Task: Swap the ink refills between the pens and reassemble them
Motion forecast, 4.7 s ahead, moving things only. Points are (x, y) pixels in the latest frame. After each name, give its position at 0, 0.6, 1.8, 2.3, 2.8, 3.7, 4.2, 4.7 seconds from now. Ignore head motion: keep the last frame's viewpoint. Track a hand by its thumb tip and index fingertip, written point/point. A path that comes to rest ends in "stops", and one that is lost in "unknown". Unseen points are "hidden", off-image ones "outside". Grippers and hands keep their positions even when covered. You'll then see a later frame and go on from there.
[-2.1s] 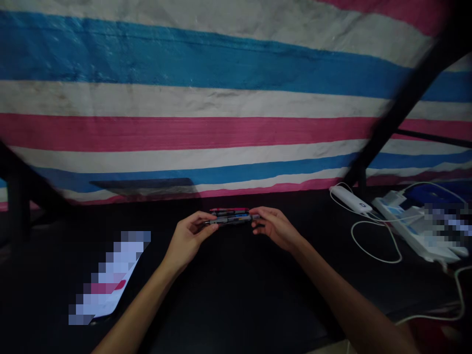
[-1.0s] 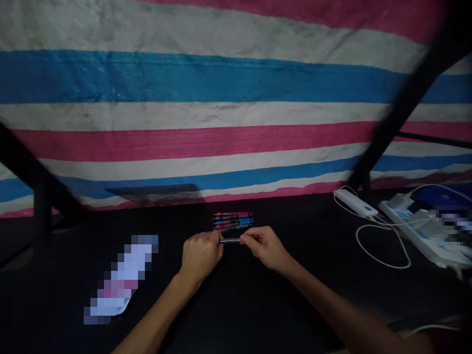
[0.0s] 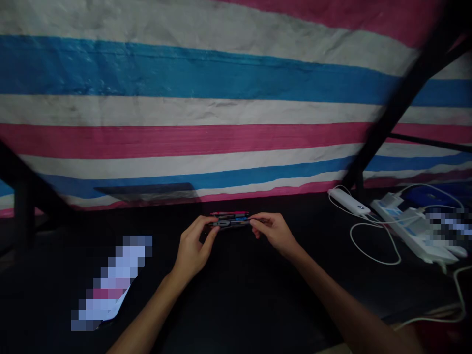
left hand: (217, 230)/(219, 223) (218, 231)/(220, 237) (217, 228)/(216, 225) (218, 228)/(217, 225) (216, 227)/(216, 223) (208, 223)/(206, 217) (212, 224)/(211, 219) (220, 231)/(218, 228)
right hand: (250, 223)/(249, 224) (252, 224)/(249, 221) (252, 222)/(250, 220) (250, 222)/(249, 223) (254, 222)/(256, 213) (262, 214)/(263, 206) (258, 218)/(259, 209) (252, 220)/(253, 227)

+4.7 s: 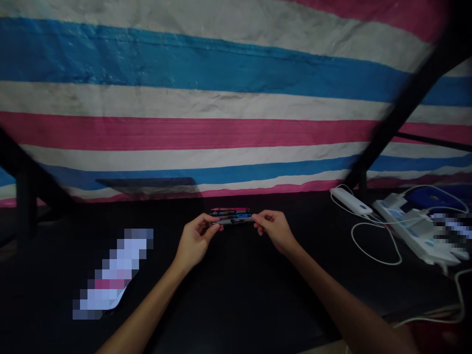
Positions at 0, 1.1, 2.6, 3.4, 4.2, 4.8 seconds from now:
left hand: (221, 226)/(219, 222) (218, 223)/(216, 219) (217, 223)/(216, 220) (224, 229)/(222, 242) (224, 230)/(226, 238) (224, 232)/(230, 230)
right hand: (253, 216)/(255, 223) (254, 215)/(253, 224) (248, 225)/(248, 223) (248, 227)/(249, 224) (250, 221)/(253, 233) (252, 215)/(256, 232)

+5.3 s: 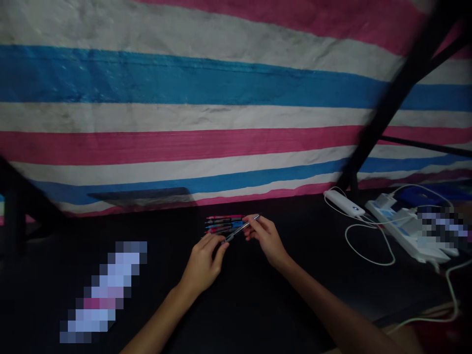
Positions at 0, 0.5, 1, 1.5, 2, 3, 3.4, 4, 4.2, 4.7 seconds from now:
gray click pen: (240, 229) (249, 234) (272, 232) (273, 234) (273, 235) stops
left hand: (228, 245)/(230, 243) (238, 252)/(237, 262) (231, 250)/(229, 260) (228, 248)/(225, 258) (228, 248)/(225, 257) (213, 242)/(217, 237) (214, 242)/(218, 241) (215, 236)/(218, 234) stops
right hand: (250, 218)/(245, 223) (258, 213)/(254, 218) (281, 203)/(280, 221) (277, 206)/(281, 222) (277, 207)/(281, 221) (268, 227)/(267, 223) (267, 229)/(269, 222) (269, 228)/(270, 224) (268, 229)/(270, 220) (271, 232)/(270, 221)

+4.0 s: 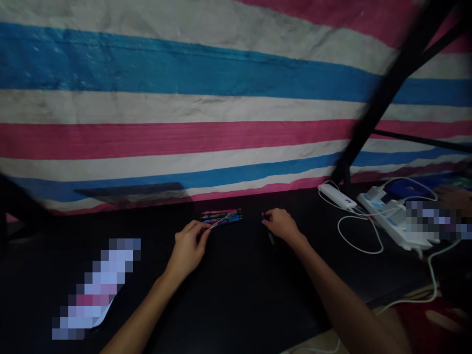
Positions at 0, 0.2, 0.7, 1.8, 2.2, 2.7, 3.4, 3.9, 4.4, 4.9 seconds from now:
gray click pen: (217, 223) (217, 222) (217, 222) (214, 222) (213, 224) (222, 233) (219, 251) (220, 251) (222, 243) (231, 230)
left hand: (210, 230)/(213, 228) (210, 230)/(213, 228) (211, 230)/(214, 228) (224, 236)/(228, 232) (212, 228)/(210, 222) (212, 235)/(214, 229) (212, 245)/(213, 250) (211, 250)/(212, 253) (215, 245)/(216, 246) (215, 236)/(220, 232)
right hand: (264, 221)/(265, 218) (263, 223)/(265, 213) (266, 225)/(265, 215) (225, 248)/(231, 253) (236, 230)/(234, 229) (235, 230)/(234, 244) (225, 249)/(224, 265) (224, 256)/(232, 259) (226, 247)/(228, 246) (240, 226)/(237, 236)

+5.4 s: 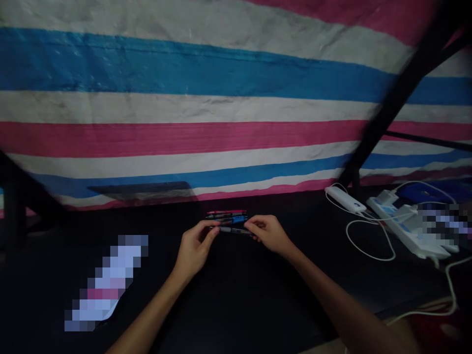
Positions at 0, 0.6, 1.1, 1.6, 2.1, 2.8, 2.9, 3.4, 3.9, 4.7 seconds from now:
gray click pen: (236, 231) (235, 224) (232, 222) (235, 222) (234, 216) (234, 215) (234, 215) (235, 222) stops
left hand: (218, 230)/(220, 225) (216, 228)/(215, 222) (215, 228)/(213, 222) (216, 228)/(214, 222) (210, 225)/(208, 218) (210, 225)/(208, 217) (211, 225)/(209, 218) (219, 231)/(217, 225) stops
right hand: (245, 225)/(244, 227) (246, 225)/(247, 225) (249, 221)/(248, 220) (250, 222)/(253, 215) (257, 215)/(262, 205) (264, 210)/(270, 200) (263, 210)/(269, 201) (250, 220)/(254, 216) (248, 221)/(248, 225) (246, 228)/(247, 217)

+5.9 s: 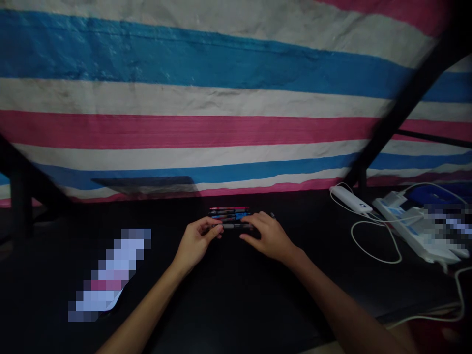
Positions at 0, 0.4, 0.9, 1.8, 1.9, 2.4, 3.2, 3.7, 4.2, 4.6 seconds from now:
gray click pen: (238, 226) (242, 232) (245, 241) (273, 216) (274, 216) (281, 224) (285, 223) (289, 215) (286, 232) (286, 231)
left hand: (224, 227)/(223, 226) (232, 234)/(232, 235) (231, 245)/(238, 251) (239, 248)/(243, 241) (236, 245)/(240, 240) (233, 242)/(236, 243) (230, 239)/(233, 241) (224, 236)/(229, 221) (220, 234)/(224, 230) (219, 232)/(222, 230)
right hand: (243, 235)/(240, 222) (239, 236)/(245, 233) (244, 244)/(250, 248) (274, 200)/(271, 201) (281, 197)/(277, 202) (295, 193)/(292, 213) (297, 194)/(296, 212) (289, 196)/(284, 196) (280, 215)/(280, 215) (280, 219)/(279, 214)

